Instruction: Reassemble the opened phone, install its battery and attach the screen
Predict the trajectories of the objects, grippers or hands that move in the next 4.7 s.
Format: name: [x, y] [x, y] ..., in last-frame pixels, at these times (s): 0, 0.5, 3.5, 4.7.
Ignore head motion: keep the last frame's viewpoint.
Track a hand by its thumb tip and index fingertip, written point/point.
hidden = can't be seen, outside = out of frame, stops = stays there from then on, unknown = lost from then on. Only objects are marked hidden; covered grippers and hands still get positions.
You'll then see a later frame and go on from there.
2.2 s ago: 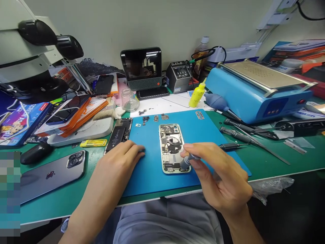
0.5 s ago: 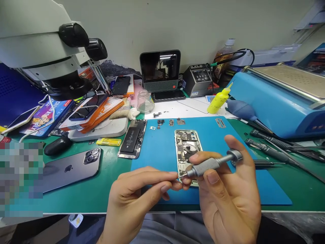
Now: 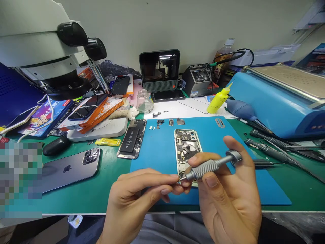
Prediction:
grey precision screwdriver: [209, 167] [209, 168] [230, 183] [239, 146]
opened mint-green phone chassis: [188, 155] [188, 155] [190, 158] [194, 162]
left hand: [172, 183]/[180, 177] [176, 186]/[181, 179] [183, 182]/[190, 174] [177, 183]/[200, 176]
right hand: [209, 164]/[225, 138] [210, 165]/[223, 138] [228, 181]/[222, 175] [216, 164]/[214, 143]

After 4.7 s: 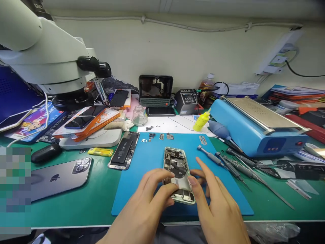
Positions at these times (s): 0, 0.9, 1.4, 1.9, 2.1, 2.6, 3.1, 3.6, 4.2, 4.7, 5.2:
opened mint-green phone chassis: [178, 174] [179, 192] [178, 194] [176, 192] [177, 192] [176, 195] [177, 193] [169, 194] [175, 194] [175, 195] [173, 193]
left hand: [161, 193]/[180, 186] [154, 186]/[157, 148] [160, 189]/[156, 169] [157, 185]/[157, 161] [155, 186]/[158, 157] [156, 194]/[157, 171] [159, 190]/[154, 176] [154, 176]/[156, 151] [161, 177]/[164, 157] [159, 177]/[164, 155] [159, 175]/[160, 168]
right hand: [193, 176]/[194, 158] [188, 180]/[175, 166] [185, 181]/[173, 167] [185, 180]/[173, 166] [185, 179]/[174, 166] [186, 183]/[175, 169] [185, 182]/[175, 169] [167, 230]/[164, 164] [167, 208]/[165, 166] [166, 211]/[166, 167] [164, 211]/[165, 167]

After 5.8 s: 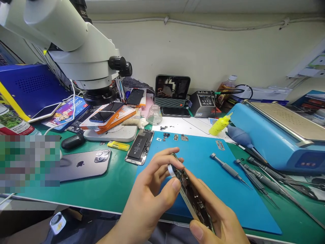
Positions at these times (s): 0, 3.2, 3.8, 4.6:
opened mint-green phone chassis: [191, 196] [176, 185] stops
small black front camera module with flex cables: [164, 127] hidden [172, 152] [169, 161]
left hand: [183, 176]/[182, 168] [158, 172]/[156, 188] [157, 177]/[156, 189] [160, 173]/[167, 164]
right hand: [188, 214]/[179, 168] [161, 130]/[164, 127] [177, 158]/[176, 158] [174, 164]/[172, 163]

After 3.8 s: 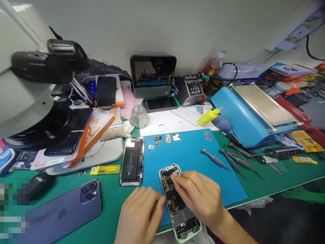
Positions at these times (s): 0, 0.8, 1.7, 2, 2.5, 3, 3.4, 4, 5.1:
small black front camera module with flex cables: [171, 174] [172, 172] [169, 170] [168, 171] [169, 173] [166, 174] [163, 175] [160, 175] [161, 180]
left hand: [160, 196]/[160, 207] [161, 190]/[165, 176] [160, 185]/[165, 173] [159, 185]/[165, 174] [160, 186]/[165, 173] [160, 185]/[165, 173] [161, 185]/[165, 174] [160, 185]/[165, 173] [158, 186]/[163, 181]
right hand: [176, 175]/[176, 178] [173, 177]/[171, 177] [172, 177]/[168, 171] [170, 177]/[167, 171] [172, 175]/[168, 173] [172, 173]/[169, 172] [171, 175]/[167, 171] [166, 179]/[165, 170] [178, 185]/[174, 190]

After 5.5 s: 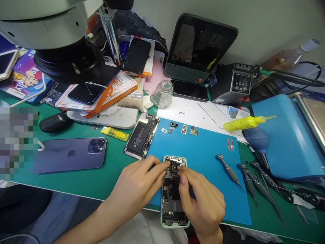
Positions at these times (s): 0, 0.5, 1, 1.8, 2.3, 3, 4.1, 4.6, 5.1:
left hand: [162, 171]/[170, 164] [162, 171]/[171, 164] [163, 171]/[170, 164] [163, 169]/[169, 164] [162, 173]/[169, 166] [158, 169]/[168, 164] [154, 164]/[161, 165] [161, 167]/[169, 161] [158, 170]/[168, 162]
right hand: [183, 174]/[178, 173] [183, 171]/[178, 170] [186, 170]/[181, 168] [182, 170]/[178, 167] [179, 179]/[175, 179] [171, 180]/[169, 174] [168, 195]/[165, 187] [177, 170]/[176, 166] [173, 175]/[172, 167]

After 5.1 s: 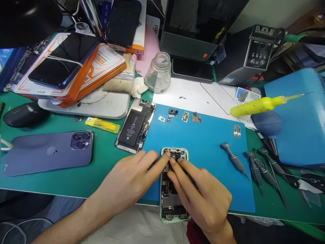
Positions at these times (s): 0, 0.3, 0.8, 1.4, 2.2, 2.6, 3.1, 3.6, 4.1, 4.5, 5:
left hand: [157, 164]/[168, 154] [156, 164]/[167, 155] [154, 164]/[166, 156] [156, 163]/[165, 156] [152, 161]/[164, 156] [151, 161]/[165, 155] [153, 160]/[165, 156] [155, 161]/[164, 155] [154, 166]/[165, 158] [157, 174]/[170, 161] [161, 175]/[173, 161]
right hand: [173, 168]/[172, 161] [175, 167]/[173, 162] [169, 181]/[169, 177] [163, 177]/[166, 171] [175, 179]/[173, 176] [168, 176]/[168, 173] [166, 178]/[166, 175] [168, 177]/[162, 171] [174, 177]/[166, 174] [215, 176]/[209, 177] [218, 172]/[207, 171]

